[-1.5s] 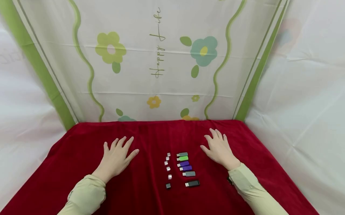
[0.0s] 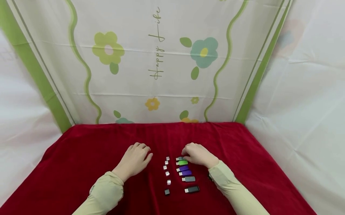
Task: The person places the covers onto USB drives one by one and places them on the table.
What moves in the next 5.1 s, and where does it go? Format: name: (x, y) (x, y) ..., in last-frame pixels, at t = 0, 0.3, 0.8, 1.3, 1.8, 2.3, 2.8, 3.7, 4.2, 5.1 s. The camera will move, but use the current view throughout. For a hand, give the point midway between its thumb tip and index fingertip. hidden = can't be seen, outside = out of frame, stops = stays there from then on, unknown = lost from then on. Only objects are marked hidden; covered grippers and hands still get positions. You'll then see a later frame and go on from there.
gray USB drive: (181, 158) (181, 158) (181, 159) (183, 154) (187, 140) (186, 141) (185, 142) stops
clear USB cap: (168, 158) (168, 158) (168, 158) (168, 158) (168, 158) (168, 158) hidden hidden hidden (154, 149)
left hand: (149, 154) (147, 156) (149, 156) (157, 155) (163, 153) (168, 158) (168, 162) (162, 161) (161, 159) (154, 154)
right hand: (184, 159) (185, 160) (184, 162) (187, 158) (189, 143) (188, 145) (187, 145) stops

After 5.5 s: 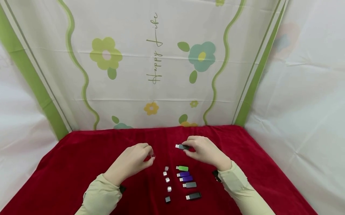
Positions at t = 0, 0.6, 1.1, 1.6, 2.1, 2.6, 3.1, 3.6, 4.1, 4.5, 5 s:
gray USB drive: (182, 147) (179, 150) (172, 154) (170, 157) (169, 159) (168, 161) (168, 160) (169, 157) stops
clear USB cap: (153, 154) (153, 155) (154, 157) (157, 159) (159, 161) (160, 161) (162, 161) (164, 159) stops
left hand: (150, 159) (150, 159) (151, 161) (152, 162) (155, 165) (156, 165) (157, 165) (159, 163) stops
right hand: (184, 151) (181, 154) (175, 158) (172, 160) (171, 162) (171, 164) (171, 162) stops

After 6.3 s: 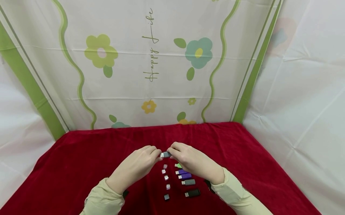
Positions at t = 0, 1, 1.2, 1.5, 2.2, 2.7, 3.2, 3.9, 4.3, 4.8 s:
gray USB drive: (167, 154) (174, 150) (177, 151) (177, 156) stops
bright green USB drive: (179, 166) (179, 166) (179, 166) (179, 166) (179, 166) (178, 166) (180, 165) (178, 161) (179, 153) (181, 152)
clear USB cap: (162, 155) (170, 150) (174, 152) (174, 157) stops
left hand: (157, 160) (157, 161) (156, 162) (156, 164) (155, 165) (155, 167) (157, 169) (156, 171) (157, 166) (163, 166)
right hand: (172, 157) (177, 153) (180, 154) (182, 158) (181, 163) (181, 167) (184, 169) (185, 163) (186, 157) (188, 156)

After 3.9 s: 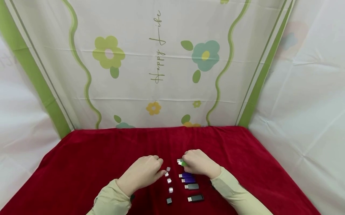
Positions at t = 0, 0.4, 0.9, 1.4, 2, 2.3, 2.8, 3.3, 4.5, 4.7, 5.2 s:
bright green USB drive: (183, 164) (185, 156) (187, 155) (186, 155) (186, 156) (186, 157) (187, 156) (188, 154) (186, 155) stops
clear USB cap: (168, 169) (168, 169) (168, 169) hidden hidden hidden hidden (159, 157) (157, 160) stops
left hand: (160, 173) (160, 168) (167, 169) (167, 170) (169, 170) (170, 169) (162, 165) (158, 161) (157, 165) stops
right hand: (190, 166) (190, 160) (193, 159) (191, 160) stops

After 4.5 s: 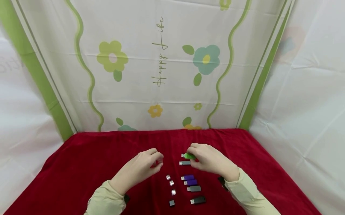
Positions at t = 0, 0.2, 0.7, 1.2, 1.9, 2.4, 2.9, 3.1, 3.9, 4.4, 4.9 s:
bright green USB drive: (188, 156) (188, 157) (187, 157) (188, 157) (186, 158) (184, 159) (180, 161) (180, 161) (177, 165) stops
clear USB cap: (160, 161) (161, 161) (160, 161) (161, 162) (162, 160) (165, 161) (167, 162) (168, 163) (171, 165) stops
left hand: (160, 166) (160, 166) (160, 166) (160, 166) (162, 164) (165, 165) (168, 167) (169, 167) (171, 169) stops
right hand: (192, 161) (192, 161) (192, 161) (192, 161) (190, 162) (188, 164) (183, 165) (183, 166) (182, 169) stops

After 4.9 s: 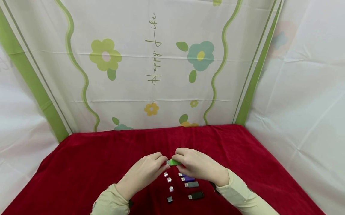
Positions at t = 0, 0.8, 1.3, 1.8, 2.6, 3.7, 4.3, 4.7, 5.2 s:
bright green USB drive: (173, 162) (174, 163) (173, 163) (173, 163) (172, 164) (173, 164) (175, 163) (175, 163) (179, 156)
clear USB cap: (168, 163) (168, 164) (168, 164) (168, 164) (167, 164) (168, 165) (169, 164) (169, 164) (174, 157)
right hand: (177, 167) (177, 167) (177, 167) (177, 167) (176, 167) (177, 168) (176, 167) (177, 167) (181, 161)

